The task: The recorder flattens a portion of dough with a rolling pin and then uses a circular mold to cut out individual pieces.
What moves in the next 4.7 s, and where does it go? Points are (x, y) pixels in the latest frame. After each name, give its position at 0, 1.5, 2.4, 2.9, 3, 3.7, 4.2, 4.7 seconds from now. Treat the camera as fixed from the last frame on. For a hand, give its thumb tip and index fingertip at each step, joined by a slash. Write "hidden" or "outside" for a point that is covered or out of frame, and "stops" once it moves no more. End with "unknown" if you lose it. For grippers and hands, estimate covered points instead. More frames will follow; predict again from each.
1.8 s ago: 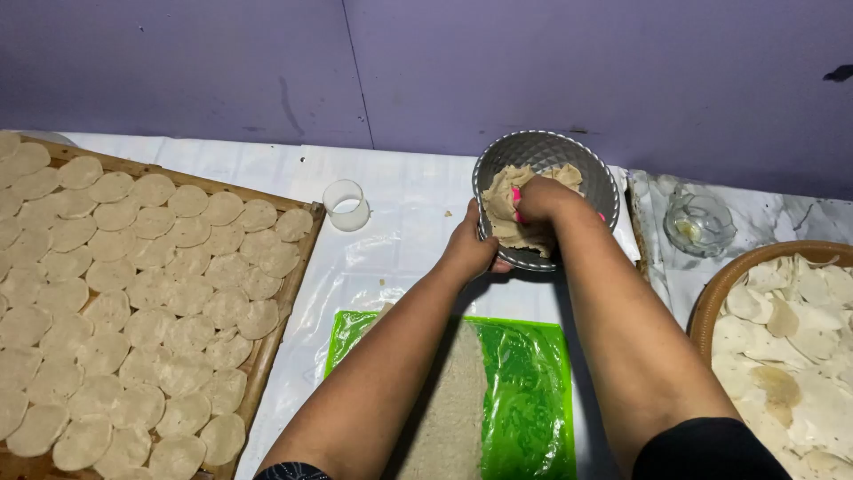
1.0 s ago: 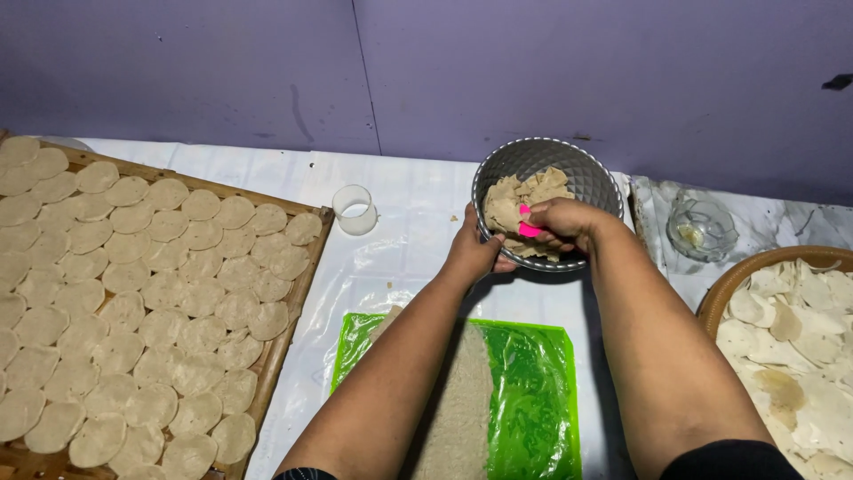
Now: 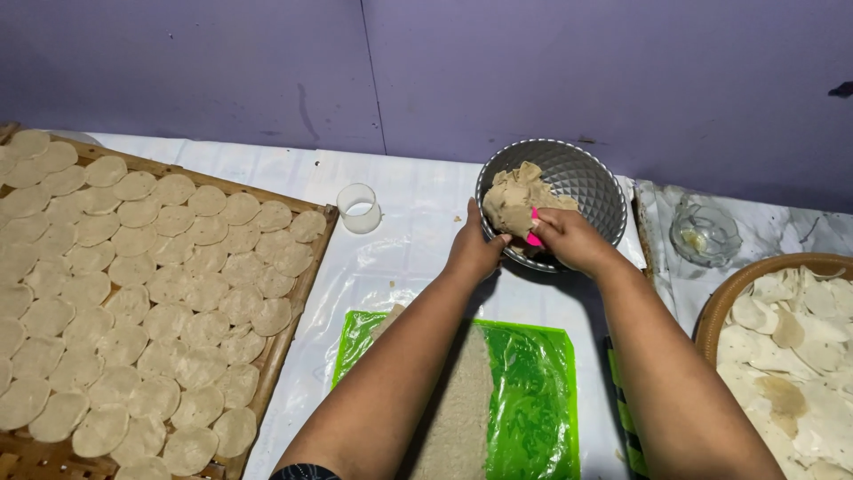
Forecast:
pink spatula: (536, 233) outside outside stops
green and black striped rolling pin: (624, 407) (624, 407) (563, 398) (552, 424) (552, 424) (552, 424) (552, 424) (503, 387)
lump of dough: (510, 208) (368, 403) stops
left hand: (507, 237)/(467, 195) (353, 406)/(339, 362) (272, 418)/(272, 388) (311, 428)/(317, 402) (321, 434)/(327, 407) (304, 448)/(312, 417) (281, 427)/(286, 394) (278, 393)/(282, 359)
right hand: (533, 225)/(527, 228) outside (552, 432)/(574, 381) (453, 420)/(452, 401) (414, 419)/(409, 400) (507, 353)/(513, 350) (594, 417)/(633, 399) (507, 427)/(528, 386)

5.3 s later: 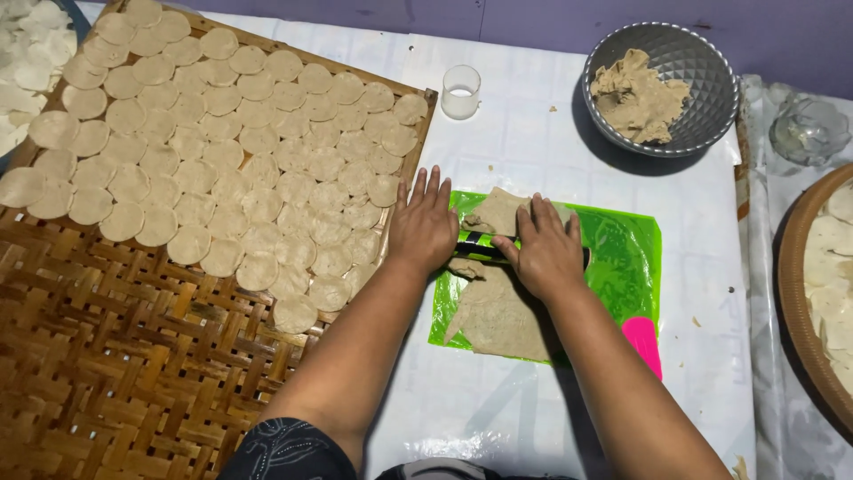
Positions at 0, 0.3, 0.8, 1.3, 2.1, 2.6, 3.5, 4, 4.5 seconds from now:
green and black striped rolling pin: (496, 249) (495, 275) (496, 250) (498, 286) (495, 264) (486, 298) (486, 334) (481, 377) (493, 320)
flat dough sheet: (507, 291) (509, 261) (504, 287) (506, 259) (497, 295) (501, 266) (504, 280) (504, 295) (504, 280)
left hand: (454, 210)/(445, 179) (451, 252)/(436, 215) (452, 200)/(438, 165) (437, 260)/(436, 242) (450, 200)/(437, 163) (431, 269)/(425, 229) (429, 297)/(422, 249) (434, 369)/(420, 325) (413, 308)/(431, 283)
right hand: (496, 240)/(522, 208) (493, 293)/(524, 252) (503, 218)/(518, 184) (516, 303)/(510, 260) (506, 218)/(524, 186) (495, 281)/(521, 246) (511, 301)/(524, 267) (505, 383)/(524, 340) (534, 342)/(533, 305)

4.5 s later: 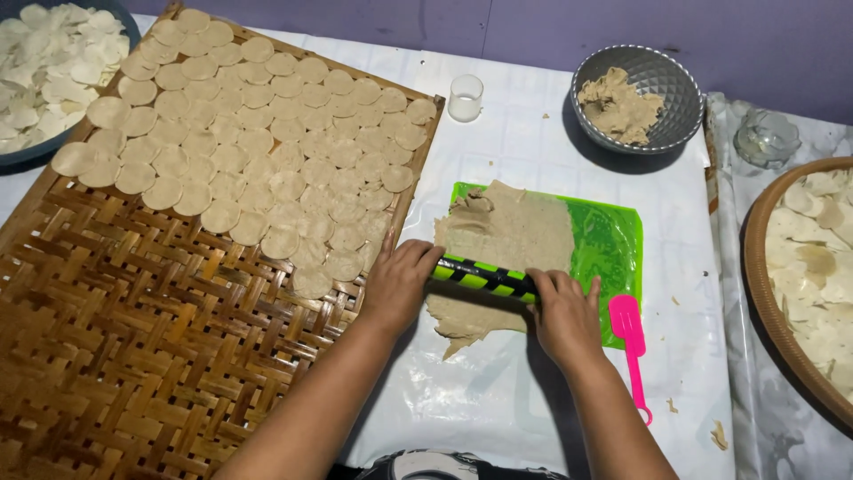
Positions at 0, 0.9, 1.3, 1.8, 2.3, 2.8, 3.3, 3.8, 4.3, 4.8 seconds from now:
green and black striped rolling pin: (493, 279) (499, 163) (492, 171) (487, 136) (491, 139) (497, 147) (499, 116) (510, 102) (516, 143) (549, 126)
flat dough sheet: (504, 253) (490, 261) (482, 266) (480, 258) (483, 253) (485, 256) (495, 251) (496, 244) (496, 253) (514, 251)
left hand: (420, 271)/(438, 248) (458, 153)/(444, 129) (449, 195)/(436, 162) (459, 147)/(448, 122) (463, 145)/(448, 118) (461, 205)/(447, 170) (474, 135)/(461, 118) (435, 128)/(434, 102) (484, 161)/(475, 133) (477, 198)/(465, 160)
right hand: (530, 306)/(530, 271) (520, 157)/(534, 133) (512, 206)/(533, 176) (505, 168)/(521, 145) (503, 172)/(517, 143) (500, 206)/(525, 169) (504, 166)/(520, 146) (531, 181)/(540, 157) (524, 188)/(546, 163) (548, 210)/(566, 190)

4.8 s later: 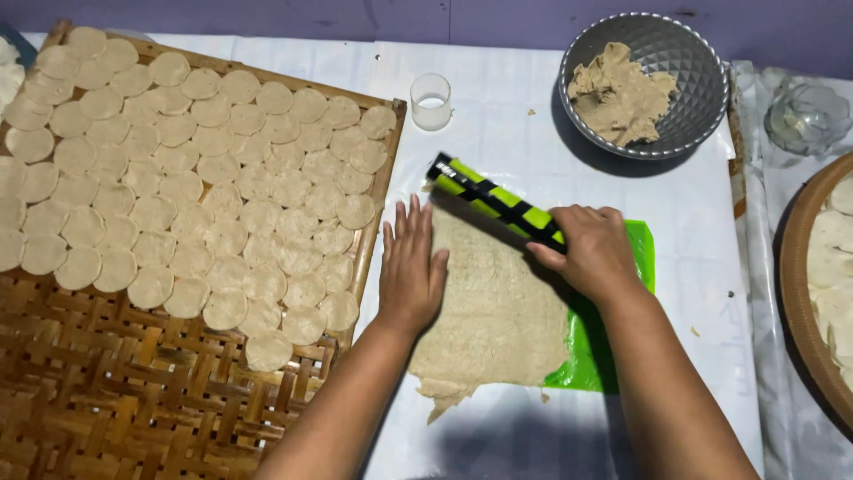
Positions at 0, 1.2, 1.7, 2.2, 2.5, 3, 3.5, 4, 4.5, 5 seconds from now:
pink spatula: (628, 360) (628, 360) (628, 360) (628, 360) (628, 360) (622, 368) (585, 385) (555, 382) (491, 375) (423, 364)
green and black striped rolling pin: (513, 211) (478, 331) (485, 346) (485, 398) (616, 309) (685, 305) stops
flat dough sheet: (494, 300) (485, 293) (491, 290) (492, 310) (467, 303) stops
left hand: (444, 249)/(426, 203) (425, 339)/(411, 298) (435, 316)/(420, 274) (430, 427)/(410, 376) (428, 458)/(412, 411) (449, 476)/(445, 444) outside/(451, 456) (444, 479)/(449, 456) (436, 477)/(442, 452) (428, 469)/(428, 444)
right hand: (531, 249)/(552, 223) (489, 356)/(504, 310) (515, 332)/(526, 295) (498, 477)/(505, 416) (624, 410)/(669, 374) (640, 411)/(668, 399) (616, 450)/(616, 437) (570, 445)/(574, 433) (497, 438)/(502, 433) (424, 416)/(423, 412)

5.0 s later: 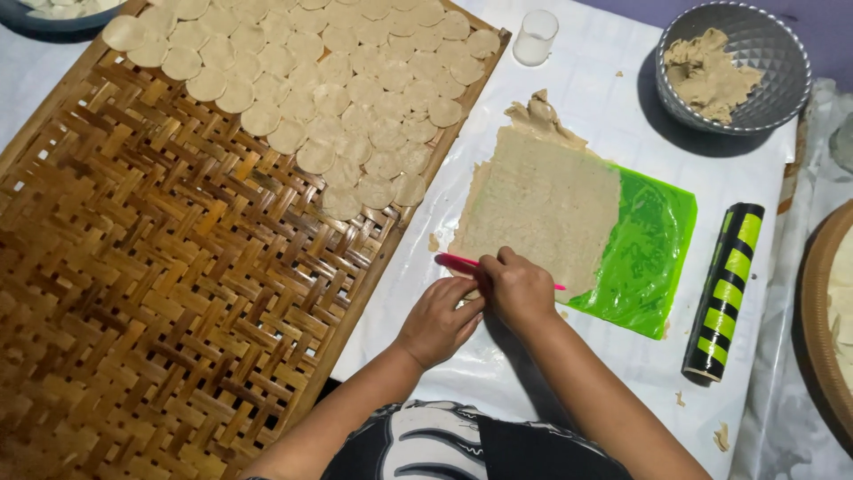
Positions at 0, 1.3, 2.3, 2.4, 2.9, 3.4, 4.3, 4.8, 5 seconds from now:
pink spatula: (473, 267) (574, 113) (563, 101) (562, 107) (692, 206) (621, 291) (614, 296) (649, 235) (559, 241)
crumpled dough trimming: (540, 120) (540, 120) (532, 116) (536, 104) (666, 193) (622, 196) stops
flat dough trimming: (490, 291) (490, 291) (490, 291) (490, 291) (490, 291) (490, 291) (588, 264) (624, 234) (627, 230)
left hand: (478, 319)/(486, 296) (474, 310)/(486, 283) (478, 307)/(482, 278) (477, 307)/(481, 278) (474, 309)/(477, 280) (477, 312)/(467, 288) (457, 305)/(443, 262) (448, 296)/(437, 260) (442, 292)/(436, 259)
right hand: (486, 276)/(487, 272) (576, 137)/(576, 138) (566, 123)/(566, 128) (569, 122)/(567, 133) (682, 225)/(682, 226) (630, 292)/(634, 297) (606, 297)/(596, 299) (646, 263)/(640, 249) (579, 247)/(558, 237)

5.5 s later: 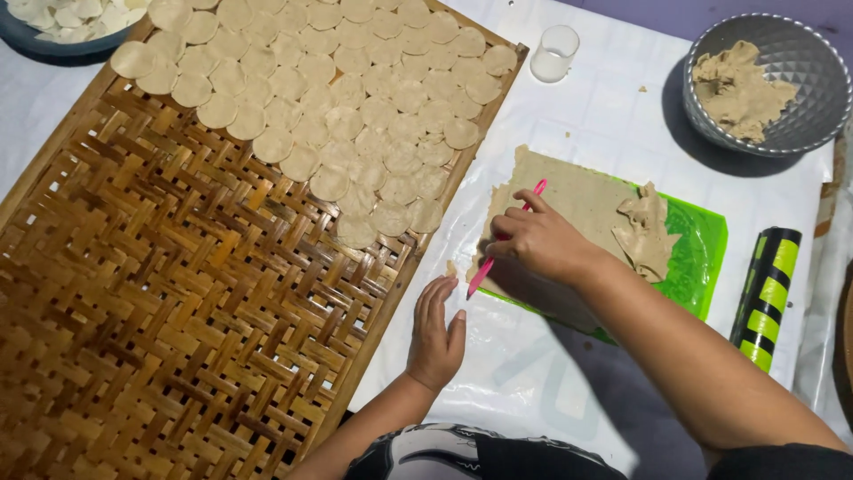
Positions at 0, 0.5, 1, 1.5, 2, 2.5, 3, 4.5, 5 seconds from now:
pink spatula: (496, 253) (510, 185) (524, 130) (487, 211) (523, 292) (706, 318) (693, 344) (713, 360) (809, 380)
small dough scrap: hidden (481, 216) (481, 216) (480, 240) (472, 301) (483, 305) (492, 306) (497, 298) (610, 268)
left hand: (459, 313)/(452, 279) (460, 309)/(453, 276) (459, 304)/(452, 273) (459, 302)/(443, 263) (441, 309)/(424, 264) (451, 305)/(440, 270) (504, 326)/(496, 300) (515, 319)/(478, 293) (606, 268)/(610, 255)
right hand: (506, 250)/(488, 254) (522, 176)/(510, 185) (533, 124)/(531, 126) (508, 203)/(506, 204) (530, 293)/(533, 286) (710, 326)/(722, 316) (678, 357)/(698, 357) (688, 359)/(709, 362) (778, 384)/(800, 377)

